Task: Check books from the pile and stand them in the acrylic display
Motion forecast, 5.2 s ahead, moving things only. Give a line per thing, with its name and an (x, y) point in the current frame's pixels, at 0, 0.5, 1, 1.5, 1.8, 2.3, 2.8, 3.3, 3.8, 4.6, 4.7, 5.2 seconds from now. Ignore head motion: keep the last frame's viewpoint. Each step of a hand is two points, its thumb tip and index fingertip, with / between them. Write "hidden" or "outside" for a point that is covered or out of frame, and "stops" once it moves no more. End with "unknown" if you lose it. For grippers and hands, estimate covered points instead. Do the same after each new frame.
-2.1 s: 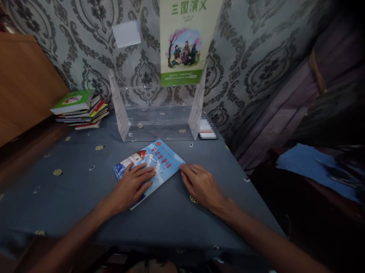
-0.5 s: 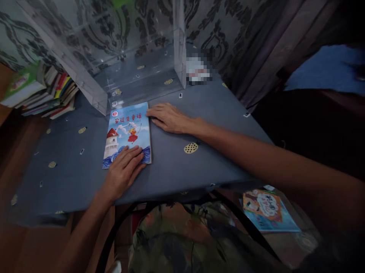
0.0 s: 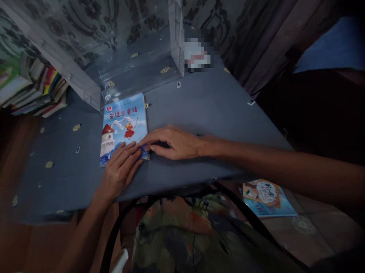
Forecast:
blue illustrated fairy-tale book: (124, 129) (125, 128) (125, 129) (122, 129) (123, 131) (122, 133) (121, 133) (120, 131) (121, 131) (125, 133) (125, 133) (130, 134)
left hand: (140, 160)/(146, 152) (139, 160)/(148, 151) (139, 161)/(148, 152) (139, 163)/(145, 151) (125, 162)/(126, 148) (123, 165)/(121, 152) (138, 179)/(134, 161) (140, 176)/(141, 160) (142, 167)/(148, 153) (140, 109)/(143, 101) (140, 108)/(142, 100) (133, 111)/(139, 103)
right hand: (151, 147)/(138, 150) (151, 146)/(140, 152) (151, 147)/(140, 155) (151, 165)/(150, 168) (148, 168)/(150, 167) (146, 160)/(151, 160) (144, 171)/(139, 162) (146, 165)/(142, 161) (149, 162)/(148, 162) (150, 164)/(149, 164) (150, 162)/(149, 164) (141, 121)/(134, 116)

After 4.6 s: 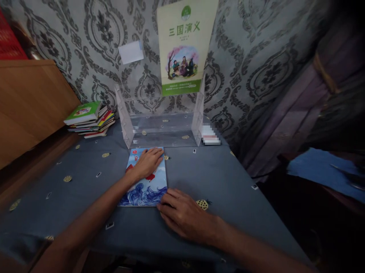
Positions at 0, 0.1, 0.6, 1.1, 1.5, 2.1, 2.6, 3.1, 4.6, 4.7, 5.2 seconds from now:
blue illustrated fairy-tale book: (145, 174) (145, 174) (146, 175) (145, 177) (145, 175) (145, 171) (150, 172) (159, 167) (161, 163) stops
left hand: (162, 158)/(165, 153) (162, 157)/(164, 151) (155, 156)/(161, 152) (144, 154)/(147, 150) (138, 159)/(138, 153) (132, 154)/(132, 152) (133, 153)/(135, 151) unknown
right hand: (160, 213)/(158, 212) (161, 211)/(159, 213) (160, 168)/(156, 162) (156, 157)/(157, 149) (154, 180)/(156, 163) (153, 198)/(153, 170) (163, 174)/(170, 155) (176, 152)/(171, 157) (173, 176)/(187, 147) (172, 177)/(188, 147) (179, 173)/(187, 145)

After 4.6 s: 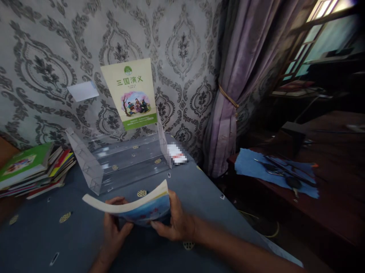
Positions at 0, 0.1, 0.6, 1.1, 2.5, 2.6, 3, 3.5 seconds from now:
blue illustrated fairy-tale book: (137, 212) (137, 211) (137, 207) (138, 201) (125, 75) (127, 76) stops
left hand: (131, 215)/(122, 200) (130, 215)/(121, 200) (131, 213)/(118, 207) (130, 206)/(120, 198) (110, 89)/(109, 81) (113, 89)/(111, 82) (115, 88)/(114, 81) (116, 86)/(114, 79)
right hand: (152, 225)/(158, 187) (152, 226)/(159, 187) (157, 217)/(158, 185) (160, 202)/(158, 185) unknown

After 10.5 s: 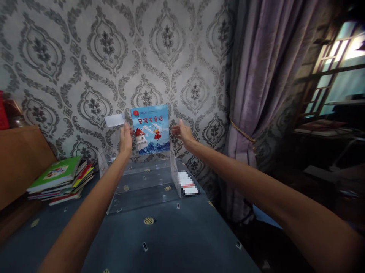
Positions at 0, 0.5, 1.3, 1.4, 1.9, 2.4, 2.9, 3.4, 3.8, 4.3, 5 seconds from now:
bright green book with cover picture: (56, 172) (56, 172) (53, 173) (53, 172) (56, 172) (54, 172) (53, 173) (54, 170) (49, 168) (54, 173) (53, 171)
left hand: (122, 124)/(130, 130) (120, 160)/(119, 159) (72, 179)/(65, 171) (72, 180)/(62, 170) (71, 174)/(64, 174) (63, 177)/(67, 171) (59, 184)/(61, 173) (58, 177)/(55, 176) (51, 165)/(45, 168) (62, 177)/(55, 176) (52, 176)/(49, 175)
right hand: (179, 119)/(173, 129) (164, 159)/(171, 165) (134, 230)/(133, 236) stops

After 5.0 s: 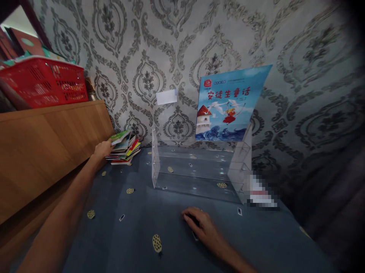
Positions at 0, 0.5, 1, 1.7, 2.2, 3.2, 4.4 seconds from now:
bright green book with cover picture: (115, 140) (114, 146) (117, 182) (119, 192) (119, 192) (119, 192) (124, 204)
thin blue book with cream label: (117, 143) (117, 143) (117, 143) (107, 165) (107, 166) (114, 144) (117, 143)
left hand: (114, 144)/(112, 143) (112, 156)/(112, 150) (117, 197)/(122, 190) (122, 173)/(111, 163) (124, 174)/(123, 164) (120, 147)/(124, 145) (119, 185)/(113, 187)

